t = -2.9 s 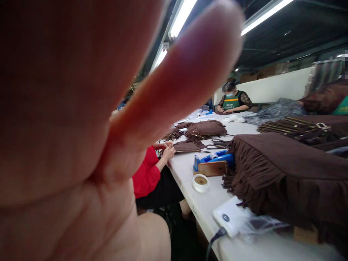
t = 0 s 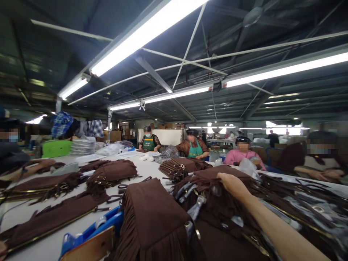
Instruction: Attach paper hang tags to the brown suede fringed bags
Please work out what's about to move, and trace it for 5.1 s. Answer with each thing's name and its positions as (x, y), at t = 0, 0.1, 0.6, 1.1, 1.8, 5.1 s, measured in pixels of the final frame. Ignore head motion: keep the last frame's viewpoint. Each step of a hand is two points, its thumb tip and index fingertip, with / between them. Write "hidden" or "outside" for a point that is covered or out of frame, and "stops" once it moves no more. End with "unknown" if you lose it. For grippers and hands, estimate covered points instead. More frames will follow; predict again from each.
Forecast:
brown suede fringed bag: (220, 181) (222, 182) outside outside outside outside
right hand: (224, 180)/(219, 181) (228, 181)/(222, 182) outside outside outside unknown

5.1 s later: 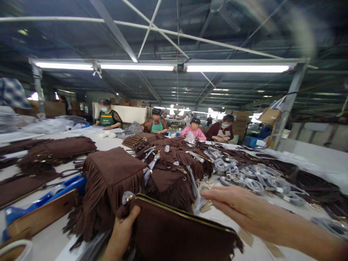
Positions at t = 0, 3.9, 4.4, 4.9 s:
brown suede fringed bag: (182, 233) hidden hidden outside
right hand: (218, 207)/(206, 211) (253, 238)/(258, 243) outside outside

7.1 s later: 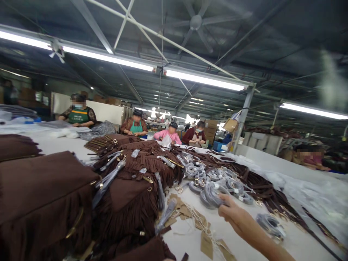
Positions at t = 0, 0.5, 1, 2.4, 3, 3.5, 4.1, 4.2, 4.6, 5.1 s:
brown suede fringed bag: (144, 252) (144, 252) (144, 252) (144, 252) outside outside outside outside outside outside
coiled strap in plastic wrap: (213, 195) outside outside outside hidden hidden outside outside outside outside

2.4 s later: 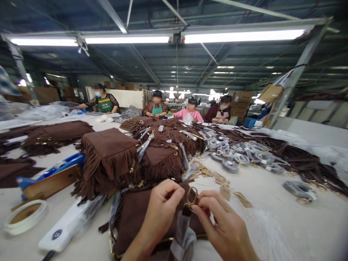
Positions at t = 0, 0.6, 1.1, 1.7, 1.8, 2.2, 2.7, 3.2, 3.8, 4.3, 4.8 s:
brown suede fringed bag: (144, 217) (164, 216) (167, 221) (173, 211) (173, 210) (171, 210) (170, 214) stops
coiled strap in plastic wrap: (183, 238) outside outside (145, 219) (144, 220) (143, 226) (140, 229) (145, 228) (145, 229) (140, 232) (139, 233)
left hand: (184, 191)/(182, 205) (147, 255)/(157, 221) (140, 207)/(141, 214) (140, 208)/(142, 208) (139, 209)/(143, 206) (133, 218)/(138, 215) (138, 224)/(142, 222) (134, 230)/(142, 227) (134, 231)/(142, 226) (135, 226)/(141, 229) (133, 227)/(137, 231)
right hand: (197, 207)/(198, 214) (209, 201)/(202, 195) (189, 230)/(182, 234) (150, 221)/(151, 233) (150, 221)/(151, 233) (152, 228)/(152, 242) (143, 238)/(145, 254) (155, 228)/(160, 242) (153, 232)/(155, 244) (149, 230)/(149, 241) (143, 229)/(144, 238)

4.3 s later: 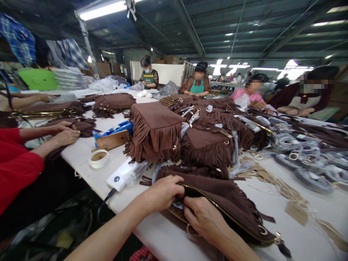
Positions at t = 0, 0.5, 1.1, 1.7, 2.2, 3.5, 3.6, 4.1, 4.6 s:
coiled strap in plastic wrap: (178, 204) (179, 206) (214, 241) (219, 233) (207, 220) (215, 232) (215, 232) (214, 238) (209, 239)
left hand: (174, 197)/(180, 202) (173, 197)/(176, 203) (186, 185)/(190, 185) (200, 204)/(199, 213) (196, 193)/(194, 199) (197, 197)/(196, 203) (196, 193)/(196, 202) (191, 200)/(190, 210) (189, 198)/(188, 211)
right hand: (187, 206)/(186, 215) (184, 205)/(183, 212) (189, 188)/(191, 200) (205, 172)/(197, 175) (203, 176)/(195, 178) (201, 182)/(195, 188) (201, 182)/(196, 190) (194, 189)/(193, 198) (193, 193)/(198, 205)

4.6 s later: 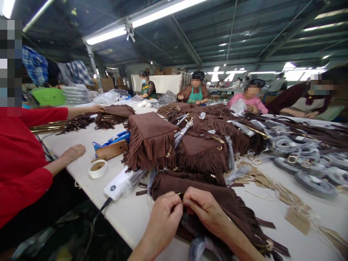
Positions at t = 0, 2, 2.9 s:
brown suede fringed bag: (209, 209) (197, 209) (194, 211)
left hand: (180, 205)/(178, 218) (171, 228)/(190, 219) outside
right hand: (183, 200)/(189, 213) outside outside

